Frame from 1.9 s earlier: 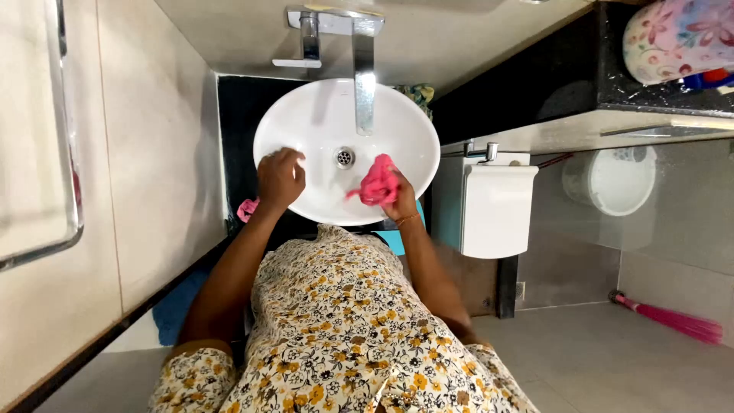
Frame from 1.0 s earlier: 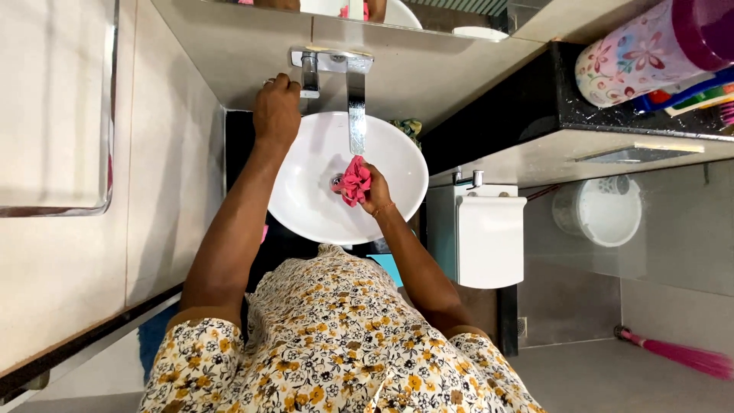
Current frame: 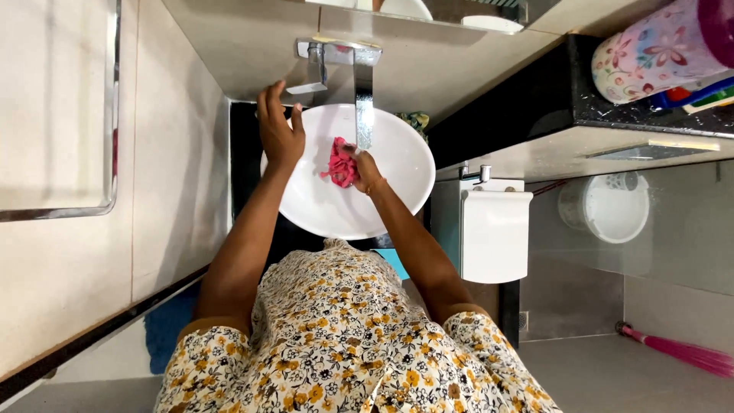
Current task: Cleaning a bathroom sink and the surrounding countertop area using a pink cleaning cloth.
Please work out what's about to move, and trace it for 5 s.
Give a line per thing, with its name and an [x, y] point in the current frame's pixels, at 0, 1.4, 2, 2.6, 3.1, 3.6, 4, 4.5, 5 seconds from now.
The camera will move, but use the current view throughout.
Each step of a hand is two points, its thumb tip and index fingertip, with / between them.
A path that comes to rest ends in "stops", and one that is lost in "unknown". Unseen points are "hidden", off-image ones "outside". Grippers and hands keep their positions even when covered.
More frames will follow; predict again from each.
bright pink cleaning cloth: [341, 164] [357, 160] [364, 169] [352, 167] [345, 166] [352, 175] [342, 173] [330, 178] [339, 182]
left hand: [300, 105]/[285, 81] [353, 136]/[358, 140] [358, 155]/[362, 158] [327, 143]/[316, 124] [294, 99]/[277, 86] [289, 118]/[278, 88] [324, 161]/[341, 163] [313, 156]/[339, 159] [331, 165]/[336, 165]
right hand: [346, 148]/[339, 146] [394, 170]/[389, 167] [371, 162]/[349, 161] [363, 149]/[350, 144] [343, 135]/[340, 136] [372, 160]/[349, 155] [356, 175]/[347, 151] [346, 188]/[340, 177] [386, 172]/[382, 174]

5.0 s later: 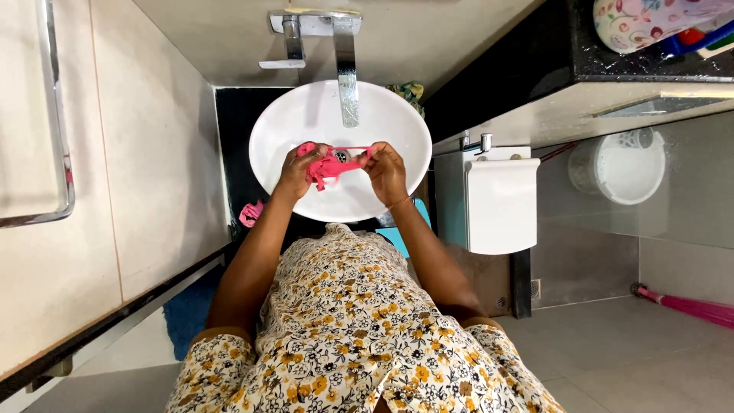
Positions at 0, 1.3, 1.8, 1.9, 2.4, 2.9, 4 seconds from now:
bright pink cleaning cloth: [329, 164] [355, 156] [356, 156] [356, 156] [354, 157] [355, 149] [369, 164]
left hand: [319, 147]/[326, 147] [307, 146]/[303, 149] [309, 138]/[309, 141] [310, 139]/[310, 142] [313, 133]/[310, 135] [294, 112]/[289, 118] [304, 144]/[300, 139]
right hand: [376, 149]/[372, 152] [391, 142]/[396, 133] [397, 135]/[404, 132] [398, 134]/[404, 131] [398, 139]/[392, 131] [399, 127]/[387, 134] [395, 143]/[363, 130]

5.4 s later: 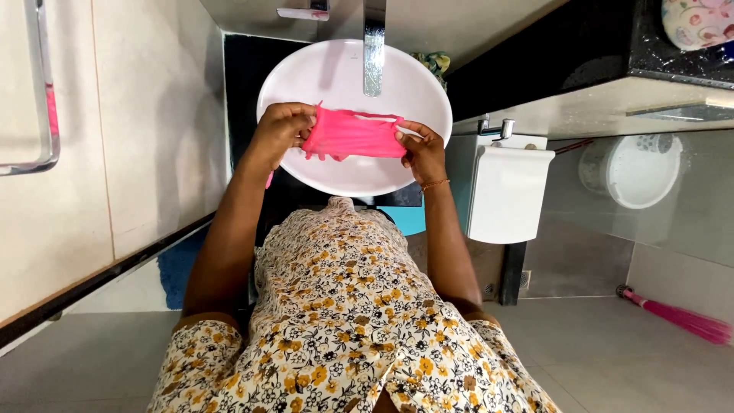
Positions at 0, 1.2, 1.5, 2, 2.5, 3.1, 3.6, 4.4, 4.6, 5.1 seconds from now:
bright pink cleaning cloth: [353, 134] [344, 142] [351, 147] [342, 148] [342, 151] [346, 148] [359, 151] [359, 165] [357, 167] [351, 157]
left hand: [308, 124]/[320, 116] [334, 160]/[342, 135] [349, 142]/[339, 150] [338, 131]/[348, 142] [338, 128]/[342, 140] [312, 115]/[338, 138] [264, 94]/[361, 119] [344, 160]/[328, 120] [341, 157]/[354, 157] [339, 142]/[355, 139]
right hand: [398, 133]/[399, 125] [360, 139]/[355, 142] [356, 138]/[351, 138] [349, 139]/[345, 131] [351, 142]/[347, 132] [362, 150]/[361, 131] [363, 155]/[361, 137] [371, 147]/[357, 143] [366, 154]/[357, 149] [349, 172]/[358, 137]

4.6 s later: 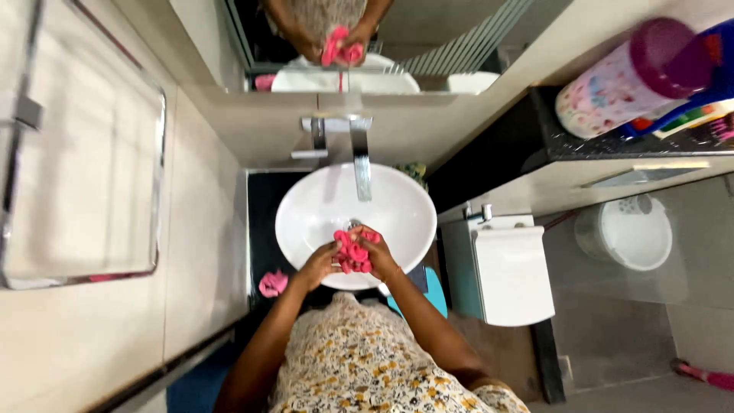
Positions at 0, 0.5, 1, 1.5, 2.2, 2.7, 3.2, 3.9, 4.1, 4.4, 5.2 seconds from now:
bright pink cleaning cloth: [353, 250] [347, 242] [373, 238] [381, 237] [397, 238] [400, 228] [395, 228] [397, 235] [334, 254] [404, 233] [425, 197]
left hand: [338, 243]/[350, 243] [336, 231]/[350, 227] [370, 239]/[369, 227] [384, 234]/[372, 209] [322, 232]/[322, 224] [320, 228]/[317, 223] [323, 230]/[319, 225] [322, 226]/[319, 223] stops
right hand: [359, 237]/[352, 234] [347, 253]/[351, 223] [385, 220]/[361, 222] [387, 220]/[370, 217] [406, 219]/[397, 222] [400, 207]/[401, 220] [388, 239]/[396, 233] [397, 241]/[403, 229] [326, 258]/[332, 253] [398, 241]/[404, 217] [431, 218]/[423, 201]

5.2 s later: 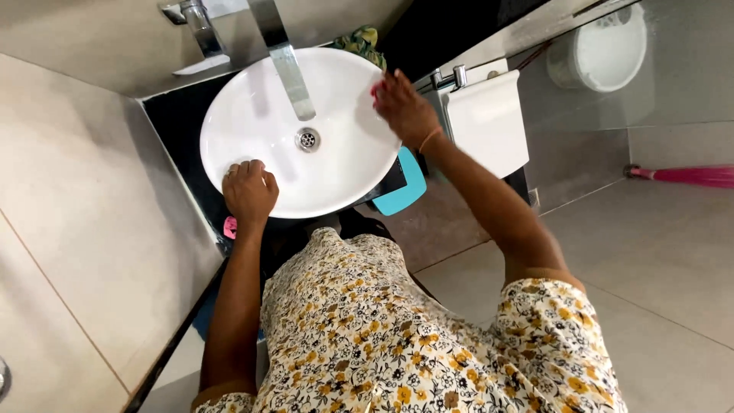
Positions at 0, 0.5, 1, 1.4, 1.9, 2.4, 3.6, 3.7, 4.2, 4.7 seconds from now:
bright pink cleaning cloth: [378, 92] [344, 195] [383, 100] [383, 102] [344, 59] [229, 100] [243, 78] [269, 57] [219, 150] [280, 172]
left hand: [263, 171]/[261, 169] [259, 171]/[257, 170] [259, 180]/[243, 162] [246, 185]/[208, 165] [257, 179]/[214, 160] [259, 176]/[213, 157] [238, 180]/[208, 190] [236, 180]/[208, 188] [228, 182]/[203, 186] [233, 197]/[223, 194]
right hand: [393, 117]/[378, 97] [341, 205]/[338, 200] [383, 113]/[378, 110] [390, 118]/[381, 115] [347, 62]/[334, 44] [308, 67]/[294, 47] [250, 80]/[229, 80] [271, 63]/[251, 55] [229, 158]/[218, 160] [289, 207]/[279, 203]

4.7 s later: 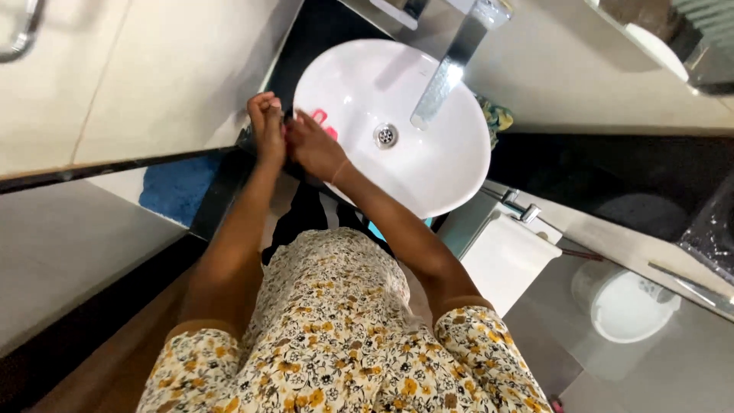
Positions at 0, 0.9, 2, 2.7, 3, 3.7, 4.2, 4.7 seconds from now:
bright pink cleaning cloth: [319, 126] [361, 180] [471, 126] [421, 154] [408, 157] [425, 146] [347, 184] [353, 165]
left hand: [269, 101]/[265, 93] [299, 99]/[280, 84] [305, 101]/[296, 90] [299, 100]/[290, 88] [298, 101]/[287, 88] [298, 101]/[287, 91] [289, 98]/[274, 83] [267, 160]/[280, 121]
right hand: [295, 154]/[292, 143] [354, 190]/[362, 179] [461, 148]/[461, 141] [417, 163]/[425, 149] [396, 163]/[410, 152] [413, 154]/[417, 148] [351, 190]/[347, 180] [350, 172]/[347, 166]

